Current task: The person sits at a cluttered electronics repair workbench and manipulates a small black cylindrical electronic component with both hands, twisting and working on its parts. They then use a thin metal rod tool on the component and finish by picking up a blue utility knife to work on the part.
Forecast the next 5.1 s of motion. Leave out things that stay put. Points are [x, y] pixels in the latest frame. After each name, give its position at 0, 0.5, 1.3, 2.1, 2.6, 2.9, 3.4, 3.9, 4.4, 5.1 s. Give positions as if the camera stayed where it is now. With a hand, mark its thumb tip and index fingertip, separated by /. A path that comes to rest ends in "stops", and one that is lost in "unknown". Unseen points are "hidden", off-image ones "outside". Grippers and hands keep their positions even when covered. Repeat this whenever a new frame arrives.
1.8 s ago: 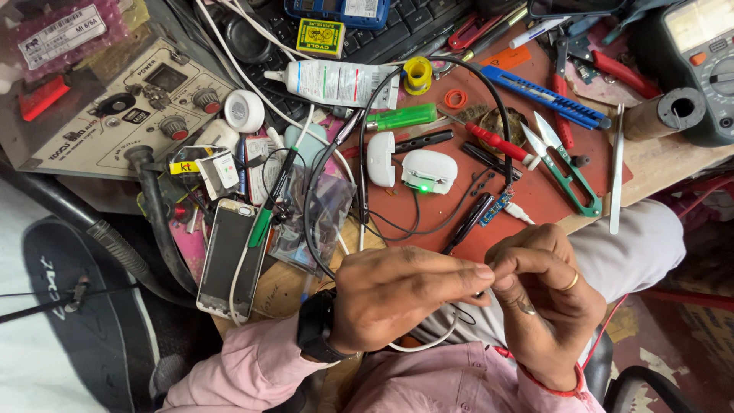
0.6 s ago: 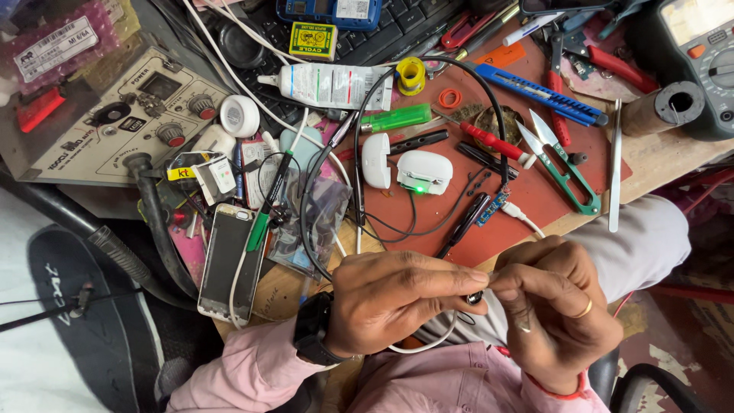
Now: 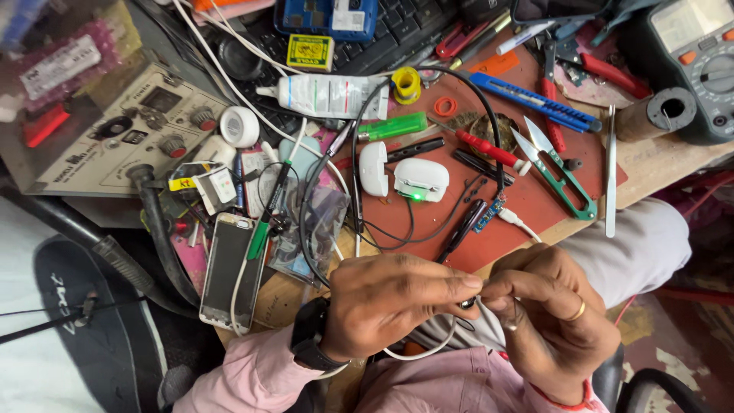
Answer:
small black cylindrical earbud shell: [467, 303] [439, 246] [435, 254] [430, 258] [428, 257] [419, 254] [417, 252] [416, 256] [438, 263] [436, 252]
thin metal rod: [508, 321] [497, 284] [452, 276] [446, 277] [441, 267] [443, 273] [439, 271] [437, 273] [455, 265] [460, 276]
left hand: [458, 302]/[462, 279] [427, 251]/[440, 242] [427, 258]/[439, 247] [422, 261]/[433, 249] [428, 264]/[429, 248] [419, 261]/[423, 245] [410, 258]/[417, 245] [412, 262]/[418, 247] [433, 272]/[435, 254] [429, 257]/[439, 243]
right hand: [491, 289]/[501, 276] [522, 276]/[531, 277] [504, 279]/[493, 279] [462, 276]/[489, 275] [471, 272]/[478, 267] [483, 274]/[494, 264] [480, 284]/[485, 267] [466, 278]/[487, 268] [480, 264]/[490, 258] [476, 266]/[488, 260]

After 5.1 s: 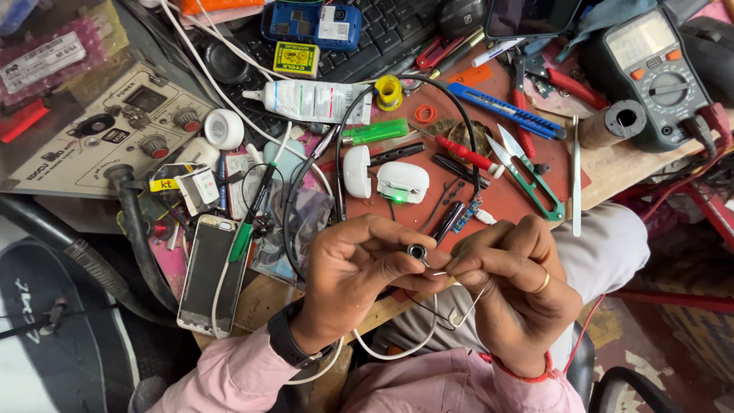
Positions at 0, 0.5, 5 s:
right hand: [455, 263]/[466, 256] [453, 259]/[466, 252] [617, 252]/[664, 221]

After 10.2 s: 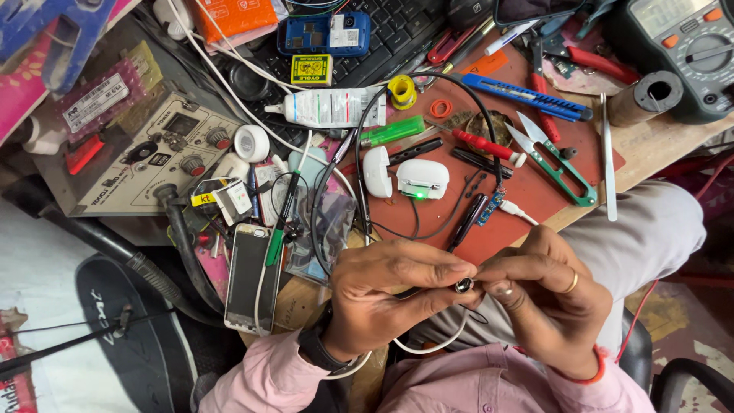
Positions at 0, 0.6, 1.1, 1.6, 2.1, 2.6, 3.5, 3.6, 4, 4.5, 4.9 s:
small black cylindrical earbud shell: [463, 285] [424, 264] [390, 246] [377, 221] [395, 221] [485, 299] [470, 276] [467, 267] [456, 261] [460, 271] [463, 276]
thin metal rod: [495, 287] [632, 170] [605, 141] [611, 144] stops
thin black earphone wire: [464, 315] [464, 315] [464, 315] [464, 315] hidden hidden [487, 327] [484, 309] [467, 313] [464, 313] [461, 314]
left hand: [459, 294]/[461, 276] [457, 332]/[462, 302] [403, 254]/[392, 227] [390, 230]/[372, 211] [402, 234]/[395, 206] [489, 313]/[491, 288] [470, 297]/[481, 275] [463, 281]/[476, 259] [454, 274]/[464, 249] [462, 285]/[470, 259] [465, 285]/[472, 261]
right hand: [488, 278]/[490, 266] [645, 198]/[662, 188] [627, 152]/[629, 141] [651, 193]/[680, 179] [515, 325]/[510, 297] [520, 324]/[500, 320] [531, 291]/[536, 277] [521, 286]/[529, 276] [495, 277]/[512, 262] [491, 279]/[510, 262] [490, 279]/[515, 268]

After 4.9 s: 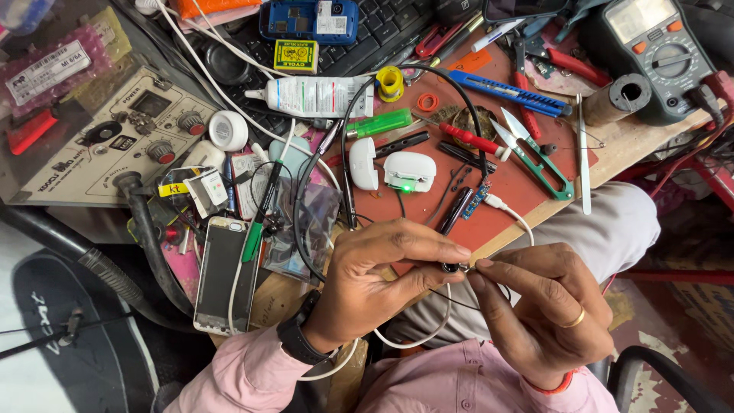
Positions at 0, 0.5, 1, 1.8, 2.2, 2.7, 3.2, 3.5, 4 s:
small black cylindrical earbud shell: [451, 267] [458, 278] [460, 282] [448, 274] [447, 274] [428, 251] [433, 252] [441, 241] [450, 251]
thin black earphone wire: [456, 302] [459, 303] [460, 298] [457, 299] [458, 296] [447, 272] [448, 281] [449, 271] [459, 301]
metal tweezers: [584, 155] [584, 155] [584, 155] [584, 155] [584, 155] [573, 162] [598, 232] [584, 230] [554, 315]
left hand: [452, 276]/[460, 252] [452, 282]/[464, 265] [450, 282]/[466, 264] [442, 278]/[453, 256] [435, 272]/[450, 251] [425, 265]/[442, 231] [426, 262]/[442, 235] [434, 251]/[445, 225] [439, 260]/[451, 236]
right hand: [474, 271]/[500, 259] [474, 277]/[492, 262] [474, 277]/[491, 268] [463, 275]/[473, 263] [459, 270]/[473, 260] [567, 215]/[604, 192] [606, 246]/[623, 233] [552, 232]/[568, 217] [515, 289]/[545, 283]

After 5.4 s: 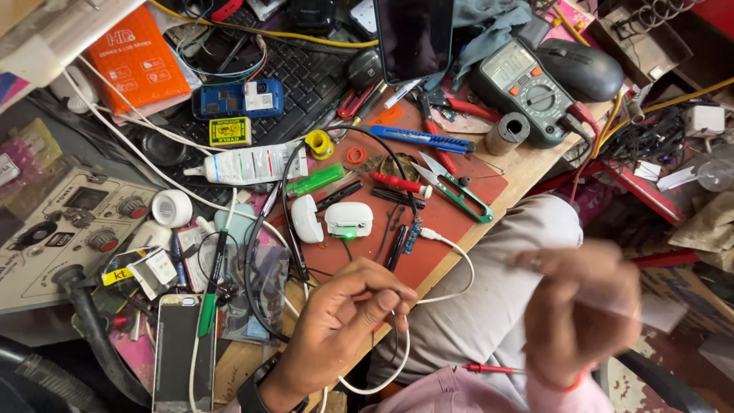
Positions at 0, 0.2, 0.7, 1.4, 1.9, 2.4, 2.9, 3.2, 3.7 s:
thin black earphone wire: [395, 338] [389, 339] [375, 340] [367, 333] [369, 333] [363, 338] [366, 327] [376, 318] hidden
metal tweezers: [573, 293] [569, 186] [510, 169] hidden hidden [494, 159] stops
blue utility knife: [421, 139] [421, 139] [421, 139] [423, 139] [469, 124] [432, 300] [429, 284] [445, 278] [463, 236]
left hand: [392, 299]/[410, 301] [385, 293]/[403, 296] [385, 292]/[394, 289] [386, 278]/[394, 273] [387, 272]/[395, 267] [390, 283]/[394, 277] [382, 283]/[388, 271] [376, 279]/[379, 271] [365, 269]/[371, 266]
right hand: [565, 272]/[573, 261] [570, 193]/[572, 182] [497, 174]/[510, 150] [459, 152]/[462, 134] [493, 151]/[499, 126] [422, 295]/[411, 274] [424, 287]/[414, 269] [430, 287]/[426, 262] [462, 254]/[461, 231]

